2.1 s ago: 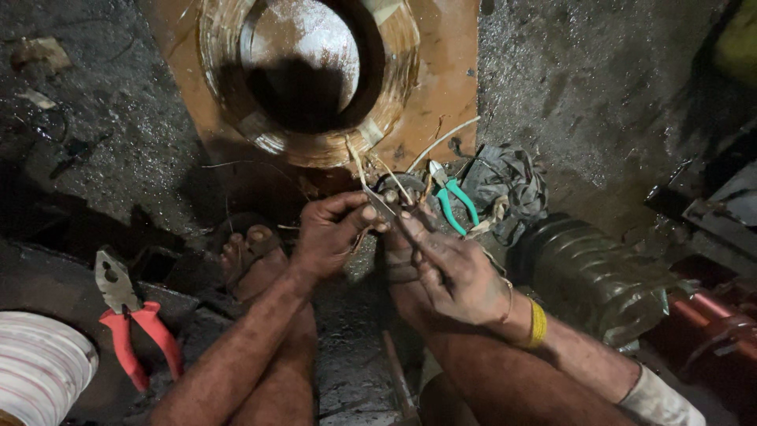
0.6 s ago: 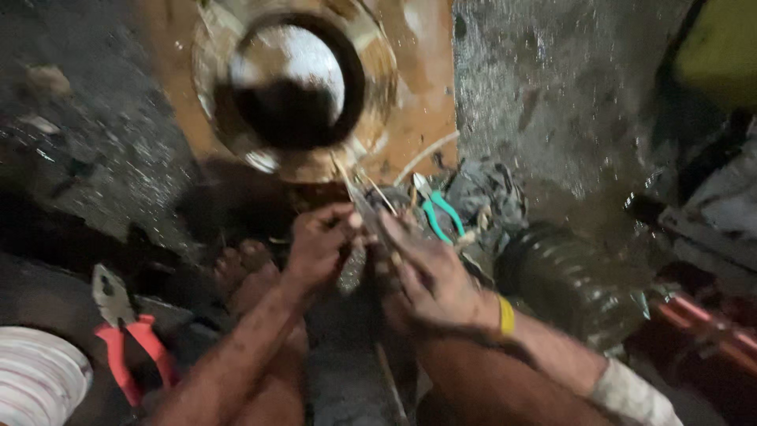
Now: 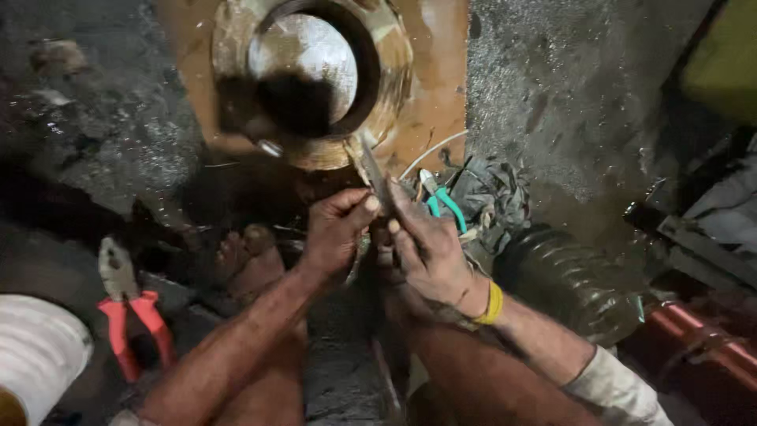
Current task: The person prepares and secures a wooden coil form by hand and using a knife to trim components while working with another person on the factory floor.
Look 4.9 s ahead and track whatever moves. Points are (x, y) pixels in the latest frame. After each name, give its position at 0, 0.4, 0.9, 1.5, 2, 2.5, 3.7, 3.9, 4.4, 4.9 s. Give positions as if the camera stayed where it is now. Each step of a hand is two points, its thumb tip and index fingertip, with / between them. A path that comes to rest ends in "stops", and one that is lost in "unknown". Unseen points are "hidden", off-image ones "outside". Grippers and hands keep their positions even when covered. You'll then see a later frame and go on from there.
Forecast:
steel knife blade: (381, 189) (381, 202) (371, 200) (371, 191) (388, 211) (370, 190) (400, 189) (396, 194) (359, 170) (387, 173)
paper-wrapped coil lead wire: (365, 179) (357, 179) (352, 179) (357, 177) (366, 181) (358, 179) (361, 182) (361, 184) (348, 178) (362, 172)
left hand: (375, 204)/(384, 209) (371, 205)/(376, 199) (364, 207)/(373, 201) (371, 213)/(374, 206) (376, 204)/(384, 203) (369, 206)/(379, 200) (358, 205)/(367, 208) (357, 206)/(365, 206) (344, 202)/(345, 204) (334, 227)/(334, 217)
right hand: (398, 231)/(395, 192) (400, 240)/(389, 197) (410, 246)/(388, 194) (407, 239)/(385, 186) (417, 259)/(405, 212) (402, 241)/(379, 191) (380, 205)/(376, 206) (374, 206)/(369, 213) (339, 188)/(341, 192) (369, 183)/(369, 191)

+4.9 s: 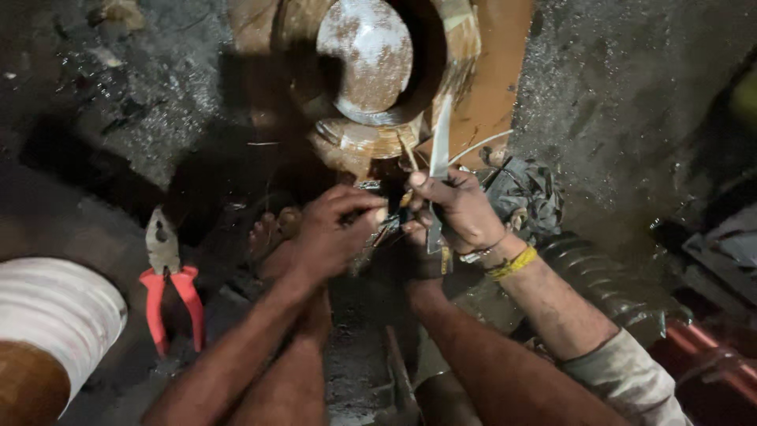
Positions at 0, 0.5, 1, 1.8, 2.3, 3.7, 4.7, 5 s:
steel knife blade: (439, 169) (441, 175) (428, 173) (422, 170) (421, 178) (430, 184) (453, 183) (442, 187)
paper-wrapped coil lead wire: (414, 166) (415, 166) (407, 169) (399, 163) (401, 174) (412, 174) (428, 172) (421, 177)
left hand: (379, 217)/(377, 206) (401, 196)/(401, 194) (408, 193)/(404, 202) (372, 187)/(376, 193) (386, 203)/(385, 211) (399, 208)/(397, 200) (330, 203)/(333, 217) (403, 206)/(404, 196)
right hand: (420, 177)/(417, 185) (421, 179)/(417, 194) (410, 184)/(405, 190) (399, 180)/(394, 190) (400, 194)/(396, 195) (413, 197)/(405, 197) (435, 192)/(429, 194) (425, 198)/(415, 196)

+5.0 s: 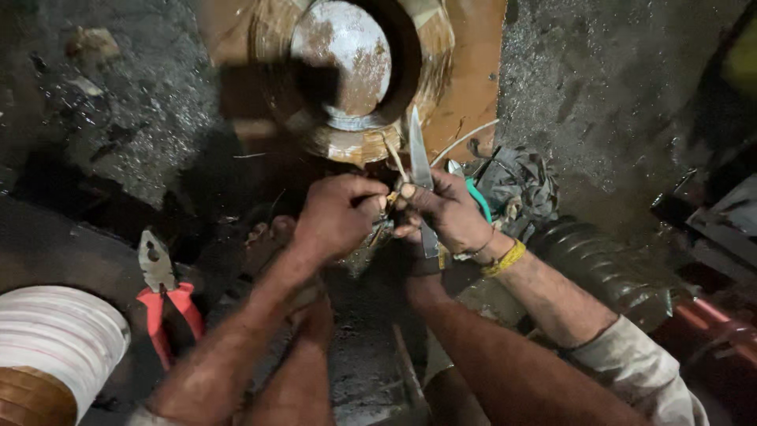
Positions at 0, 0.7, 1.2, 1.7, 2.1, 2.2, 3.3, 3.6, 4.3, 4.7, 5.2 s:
steel knife blade: (422, 178) (414, 177) (408, 181) (424, 182) (421, 180) (422, 179) (410, 183) (420, 184) (427, 181) (427, 186) (420, 193)
left hand: (385, 200)/(387, 190) (387, 200)/(380, 195) (378, 190)/(370, 203) (353, 191)/(358, 193) (382, 200)/(381, 193) (381, 203)/(378, 200) (375, 185)/(373, 195) (365, 196)/(366, 206) (362, 190)/(373, 187) (385, 217)/(383, 211) (381, 218)/(381, 221)
right hand: (407, 189)/(398, 189) (397, 190)/(392, 190) (387, 193)/(382, 193) (402, 183)/(397, 190) (404, 191)/(398, 190) (401, 191)/(397, 188) (388, 191)/(390, 185) (393, 192)/(391, 195) (399, 193)/(396, 186) (402, 200)/(394, 195) (399, 206)/(394, 207)

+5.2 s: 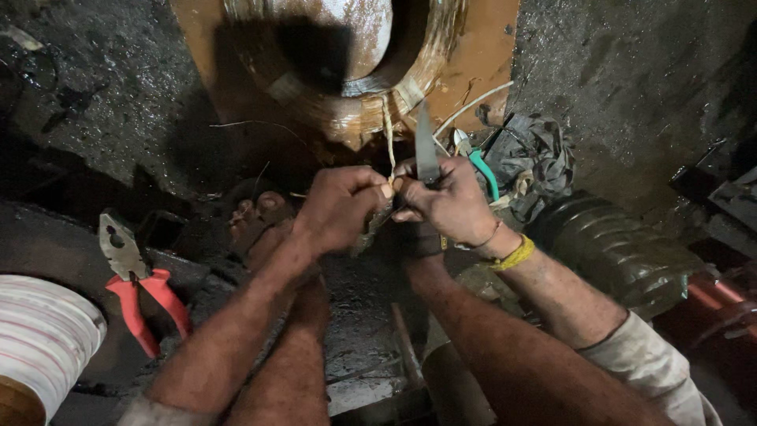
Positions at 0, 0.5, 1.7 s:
steel knife blade: (427, 169) (437, 175) (447, 162)
left hand: (382, 197)/(381, 200) (384, 194)/(387, 187) (399, 165)/(406, 169)
right hand: (403, 184)/(397, 184) (402, 184)/(397, 179) (419, 178)/(423, 180)

